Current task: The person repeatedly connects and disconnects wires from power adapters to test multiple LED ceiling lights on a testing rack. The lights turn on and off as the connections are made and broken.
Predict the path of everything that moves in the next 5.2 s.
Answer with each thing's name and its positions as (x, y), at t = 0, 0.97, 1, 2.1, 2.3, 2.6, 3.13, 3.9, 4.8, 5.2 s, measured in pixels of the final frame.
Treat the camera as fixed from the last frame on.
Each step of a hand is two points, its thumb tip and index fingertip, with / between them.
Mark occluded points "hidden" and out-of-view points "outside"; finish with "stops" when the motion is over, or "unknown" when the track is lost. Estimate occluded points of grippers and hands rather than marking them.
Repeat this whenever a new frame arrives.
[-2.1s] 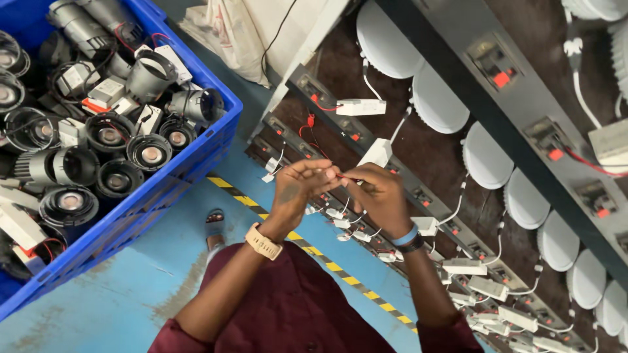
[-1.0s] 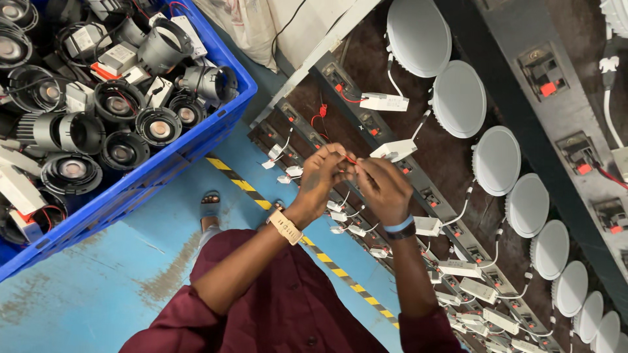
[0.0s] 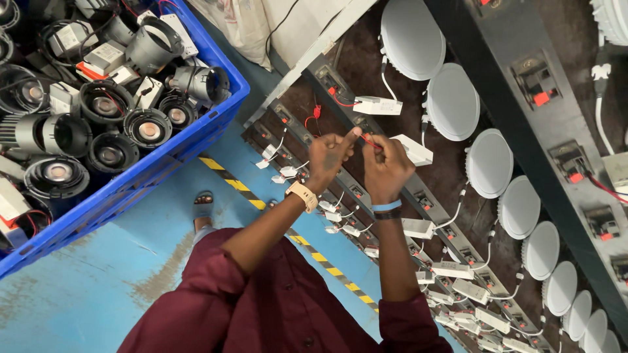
left hand: (358, 132)/(350, 150) (358, 132)/(348, 154) (358, 132)/(349, 153) (368, 138)/(358, 159) (369, 139)/(358, 162) (369, 140)/(356, 163) (370, 140)/(355, 162) (367, 138)/(361, 157) (358, 132)/(353, 157) (362, 133)/(354, 159)

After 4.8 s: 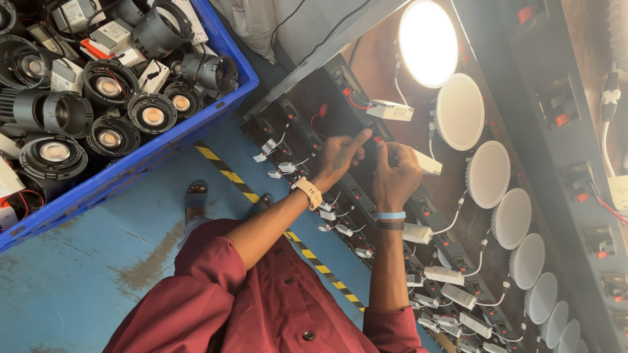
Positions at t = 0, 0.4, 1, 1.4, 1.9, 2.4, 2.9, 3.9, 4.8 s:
white LED power adapter with wires: (425, 162) (426, 163) (429, 163) (429, 161) (442, 182) (447, 186) (445, 186) (444, 184) (442, 181)
left hand: (366, 133)/(358, 158) (370, 134)/(359, 160) (373, 137)/(360, 163) (373, 134)/(358, 159) (383, 170)/(367, 181) (399, 185)/(375, 195) (400, 185)/(377, 196) (395, 176)/(376, 193) (394, 175)/(375, 192)
right hand: (381, 143)/(385, 146) (381, 142)/(385, 141) (382, 141)/(390, 138) (384, 141)/(391, 137) (424, 175)/(423, 171) (415, 191)/(418, 188) (411, 189)/(414, 185) (406, 185)/(410, 183) (405, 178)/(410, 179)

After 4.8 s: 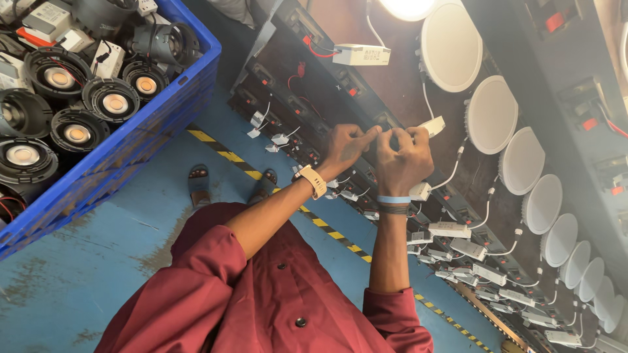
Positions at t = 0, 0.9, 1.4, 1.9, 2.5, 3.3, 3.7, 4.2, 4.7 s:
white LED power adapter with wires: (419, 191) (407, 189) (415, 191) (442, 172) (457, 140) (445, 143) (446, 143) (448, 142) (461, 161)
left hand: (378, 130)/(361, 151) (358, 167)/(356, 175) (387, 214)/(395, 195) (435, 185)/(429, 185) (422, 184)/(421, 176) (412, 172)/(413, 171) (408, 157)/(402, 166) (410, 155)/(402, 163) (424, 180)/(412, 181)
right hand: (388, 131)/(394, 132) (404, 200)/(418, 209) (423, 200)/(418, 202) (445, 192)/(445, 181) (471, 159)/(471, 153) (435, 178)/(439, 172) (422, 167)/(427, 163) (423, 164)/(428, 160) (471, 179)/(475, 176)

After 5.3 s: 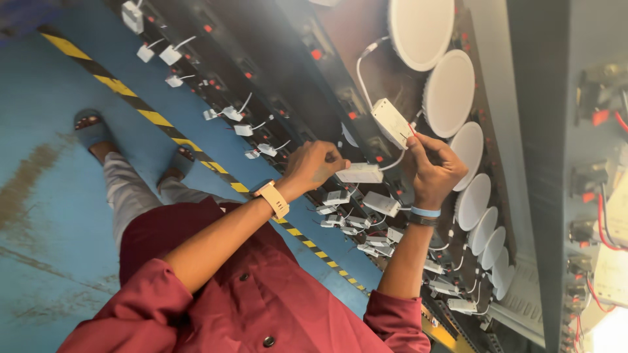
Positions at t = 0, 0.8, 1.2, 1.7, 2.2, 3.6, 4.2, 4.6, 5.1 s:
white LED power adapter with wires: (394, 124) (402, 142) (397, 141) (396, 139) (397, 142) (375, 86) (373, 101) stops
white LED power adapter with wires: (359, 174) (359, 174) (359, 174) (359, 174) (359, 174) (361, 186) (389, 216) (442, 171) (416, 163)
left hand: (352, 162)/(339, 164) (370, 156)/(350, 167) (370, 154)/(348, 164) (374, 160)/(348, 169) (374, 161)/(350, 168) (352, 207)/(345, 197) (370, 243)/(365, 240) (393, 201)/(384, 198) (387, 175)/(385, 171)
right hand: (411, 138)/(418, 134) (384, 162)/(391, 159) (380, 156)/(385, 155) (389, 169)/(392, 164) (382, 169)/(386, 166) (369, 107)/(389, 88) (363, 236)/(371, 225) (409, 188)/(411, 179) (392, 177)/(390, 171)

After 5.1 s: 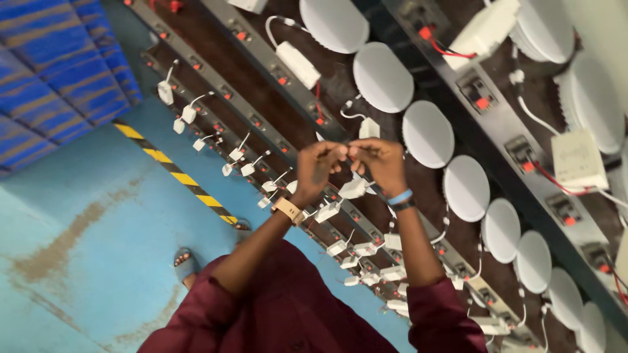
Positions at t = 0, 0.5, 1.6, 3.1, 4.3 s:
white LED power adapter with wires: (369, 131) (369, 135) (393, 146) (401, 175) (401, 173)
white LED power adapter with wires: (353, 188) (353, 188) (415, 211) (434, 186) (434, 186)
left hand: (344, 148)/(346, 150) (344, 164)/(351, 167) (413, 229)/(402, 214) (373, 193)/(371, 202) (372, 193)/(368, 205)
right hand: (350, 150)/(347, 146) (357, 167)/(358, 161) (406, 152)/(407, 150) (385, 200)/(390, 199) (386, 202)/(390, 199)

